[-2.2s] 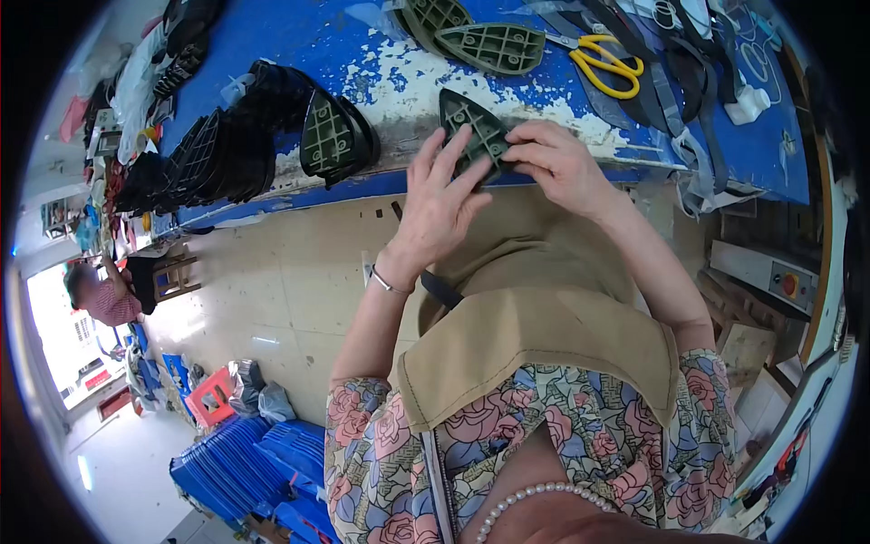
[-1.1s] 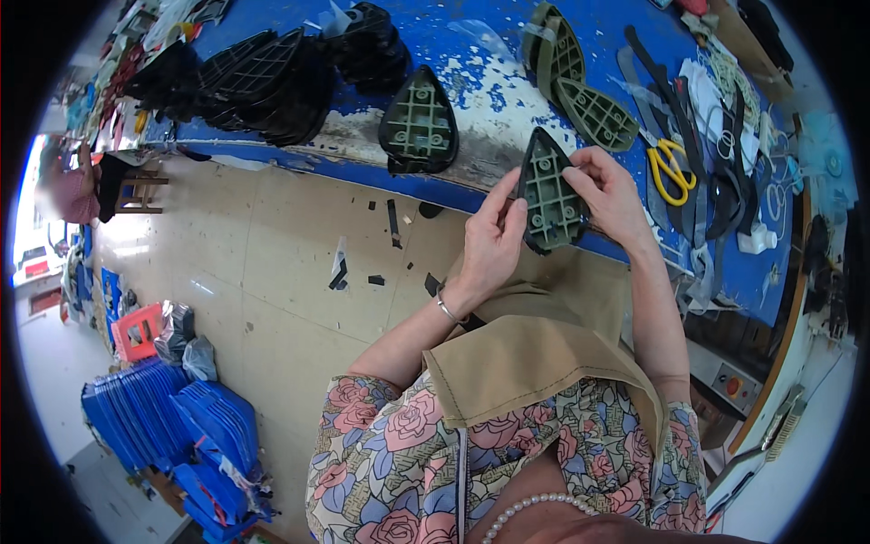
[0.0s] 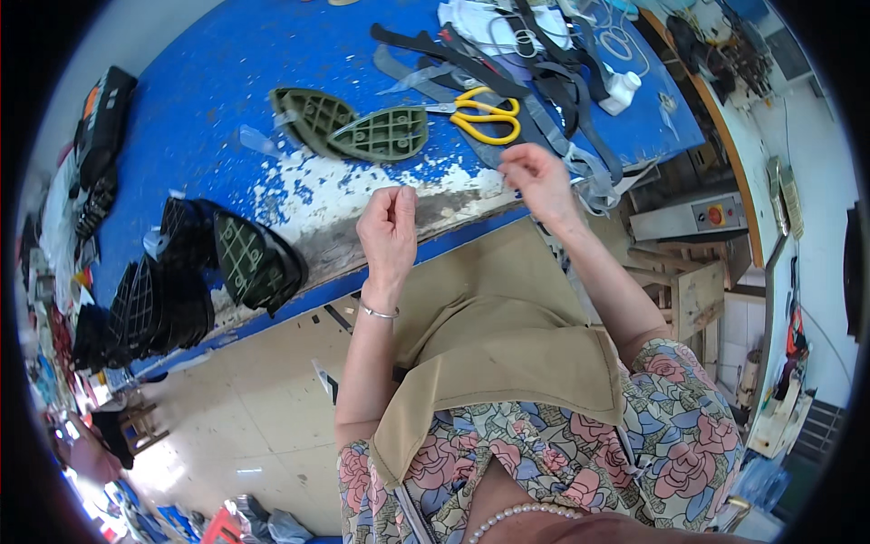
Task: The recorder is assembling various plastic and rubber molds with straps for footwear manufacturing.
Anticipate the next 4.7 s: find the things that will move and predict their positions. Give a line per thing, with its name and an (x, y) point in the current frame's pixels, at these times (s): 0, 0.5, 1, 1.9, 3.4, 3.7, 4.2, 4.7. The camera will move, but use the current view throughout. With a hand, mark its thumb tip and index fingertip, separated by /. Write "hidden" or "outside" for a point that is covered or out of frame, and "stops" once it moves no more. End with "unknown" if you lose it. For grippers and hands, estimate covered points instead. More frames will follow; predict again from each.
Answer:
light gray strip with clear film: (533, 106) (533, 106) (546, 87) (535, 92) (531, 70) stops
right hand: (505, 166)/(501, 158) (549, 135)/(556, 113) (564, 111)/(563, 111) (535, 132)/(540, 117) (580, 116)/(594, 98) (555, 115)/(574, 87) (531, 146)/(524, 118) (571, 95)/(571, 78)

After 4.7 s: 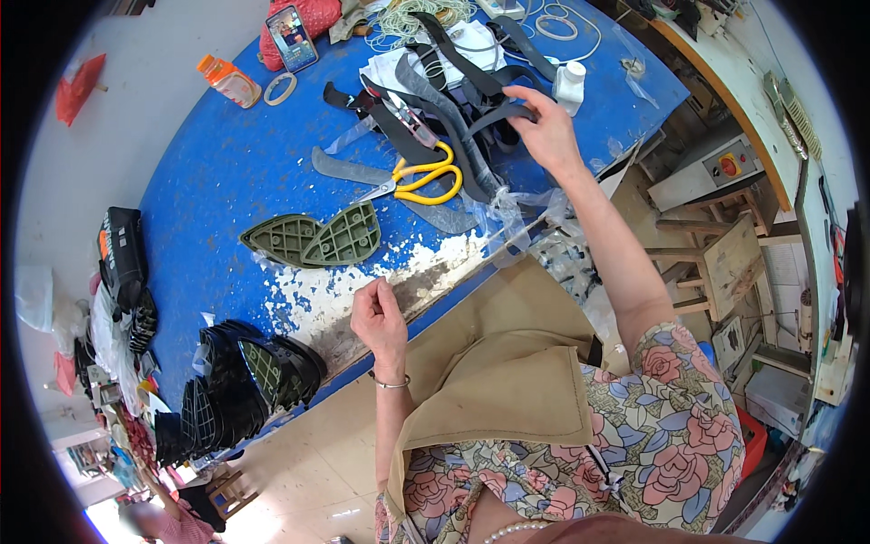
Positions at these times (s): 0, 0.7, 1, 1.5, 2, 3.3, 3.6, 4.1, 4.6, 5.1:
glossy black curved strip: hidden (498, 95) (492, 105) (328, 120) (314, 195) (341, 272) (349, 282) (348, 283) (330, 271) (330, 267)
dark gray rubber strap: (506, 112) (538, 134) (529, 144) (518, 121) hidden (543, 157) stops
left hand: (383, 283)/(383, 284) (461, 155)/(464, 155) (448, 92)/(467, 102) (290, 126)/(300, 131) (247, 196)/(258, 205) (240, 271)/(247, 265) (241, 277)/(247, 272) (247, 284)/(249, 272) (265, 287)/(271, 288) (280, 289)/(283, 286)
right hand: (517, 116)/(509, 97) (550, 99)/(537, 91) (530, 108)/(522, 101) (513, 89)/(501, 76) (426, 101)/(424, 56) (486, 246)/(480, 250) (485, 267)/(486, 280) (495, 267)/(493, 282) (506, 262)/(497, 268) (477, 240)/(470, 231)

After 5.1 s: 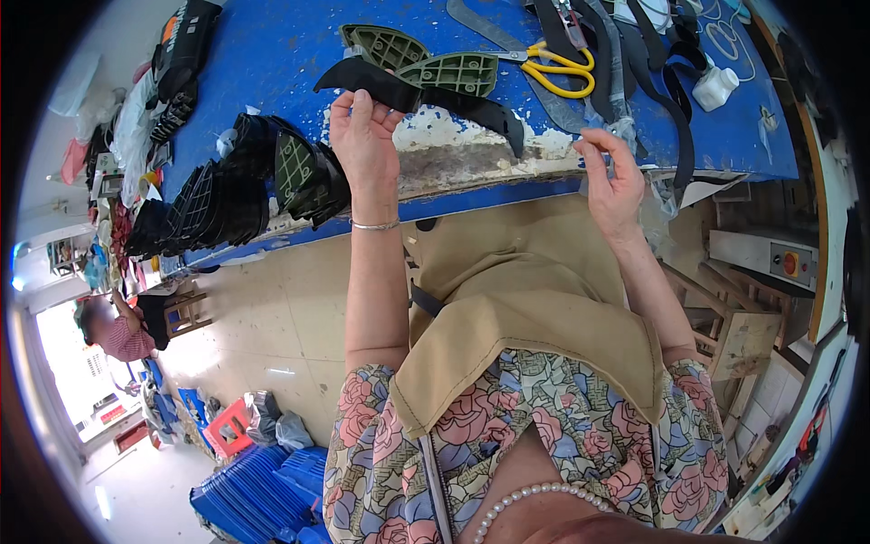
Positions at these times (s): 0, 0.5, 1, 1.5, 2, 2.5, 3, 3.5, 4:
glossy black curved strip: (424, 97) (431, 93) (501, 98) (530, 121) (538, 124) (534, 211) (509, 167) (498, 158) (500, 151)
left hand: (359, 93)/(363, 92) (385, 92)/(381, 92) (455, 101)/(482, 82) (522, 179)/(525, 181) (488, 173)/(479, 129) (474, 206)/(489, 195) (468, 176)/(487, 170) (460, 176)/(485, 161) (458, 170)/(481, 158)
right hand: (587, 148)/(584, 136) (481, 111)/(477, 83) (508, 81)/(487, 67) (555, 111)/(541, 75) (544, 129)/(533, 104) (521, 229)/(504, 158) (571, 170)/(551, 166) (571, 150)/(552, 134) (573, 141)/(556, 128)

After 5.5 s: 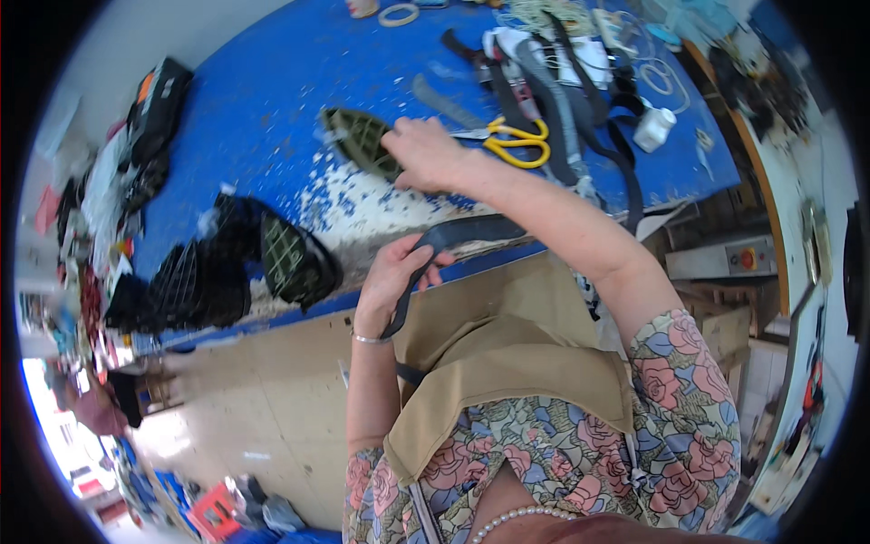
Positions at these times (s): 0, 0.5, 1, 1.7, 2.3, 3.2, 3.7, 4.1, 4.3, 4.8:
green ribbed plastic mold: (419, 163) (465, 179) (536, 290) (509, 297) (508, 294) (519, 305) (514, 300) (520, 240) (510, 238) (502, 238)
glossy black curved strip: (442, 235) (429, 240) (461, 225) (459, 240) (463, 241) (463, 246) (465, 245) (481, 199) (481, 187) (479, 181)
left hand: (432, 251)/(443, 254) (423, 250)/(434, 244) (441, 244)/(451, 232) (448, 257)/(459, 242) (451, 257)/(460, 244) (451, 257)/(461, 245) (451, 261)/(463, 247) (440, 274)/(449, 268) (450, 281)/(458, 274) (465, 287)/(469, 280)
right hand: (402, 180)/(397, 150) (450, 154)/(457, 126) (512, 263)/(487, 230) (476, 274)/(446, 234) (476, 268)/(460, 234) (489, 278)/(454, 235) (485, 278)/(454, 243) (500, 209)/(498, 183) (495, 208)/(493, 180) (490, 203)/(494, 175)

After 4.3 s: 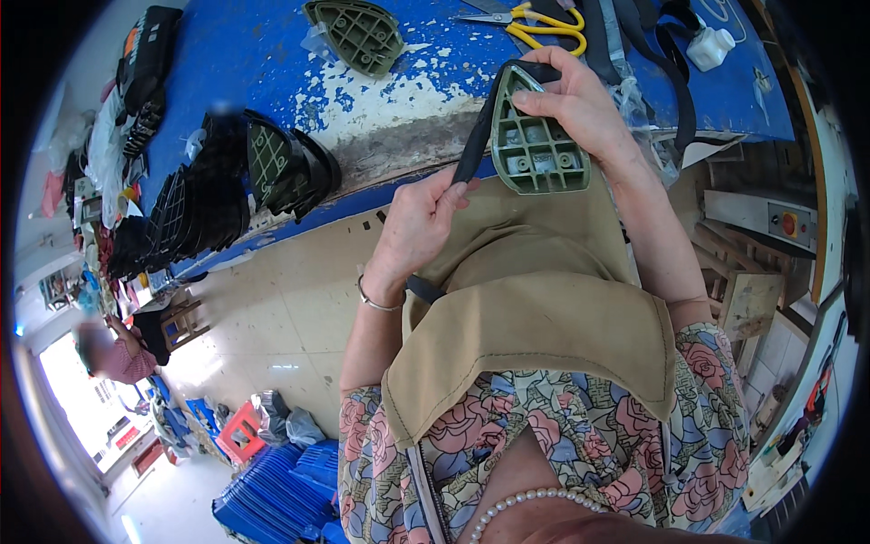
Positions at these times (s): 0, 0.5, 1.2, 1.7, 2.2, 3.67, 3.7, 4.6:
green ribbed plastic mold: (536, 136) (525, 135) (515, 129) (513, 130) (686, 96) (545, 135) (539, 135) (498, 124)
glossy black curved strip: (500, 76) (498, 69) (491, 60) (514, 70) (712, 76) (528, 70) (523, 72) (468, 67)
left hand: (463, 184)/(473, 175) (480, 191)/(486, 183) (495, 182)/(503, 188) (503, 192)/(514, 158) (525, 218)/(527, 186) (449, 165)/(475, 162) (448, 164)/(474, 161) (453, 162)/(473, 180)
right hand: (517, 100)/(516, 69) (512, 94)/(516, 64) (513, 88)/(523, 48) (522, 103)/(550, 71) (663, 62)/(644, 47) (558, 90)/(576, 46) (552, 90)/(570, 46) (491, 103)/(505, 61)

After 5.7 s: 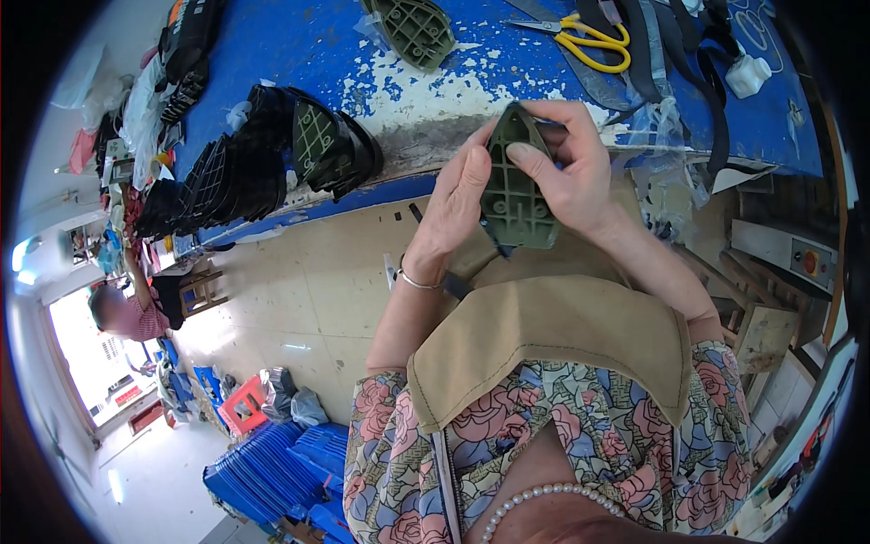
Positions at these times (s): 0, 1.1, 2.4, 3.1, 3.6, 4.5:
green ribbed plastic mold: (519, 181) (482, 144) (479, 136) (465, 159) (481, 152) (401, 174)
glossy black curved strip: (511, 109) (476, 85) (435, 96) (415, 122) (450, 121) (380, 169)
left hand: (482, 141)/(506, 127) (471, 123)/(474, 124) (467, 120)/(454, 128) (455, 142)/(440, 136) (483, 144)/(453, 137) (428, 157)/(431, 153)
right hand: (517, 149)/(527, 108) (550, 162)/(546, 168) (531, 172)/(514, 175) (517, 177)/(523, 207) (508, 178)/(510, 197) (528, 179)/(518, 194)

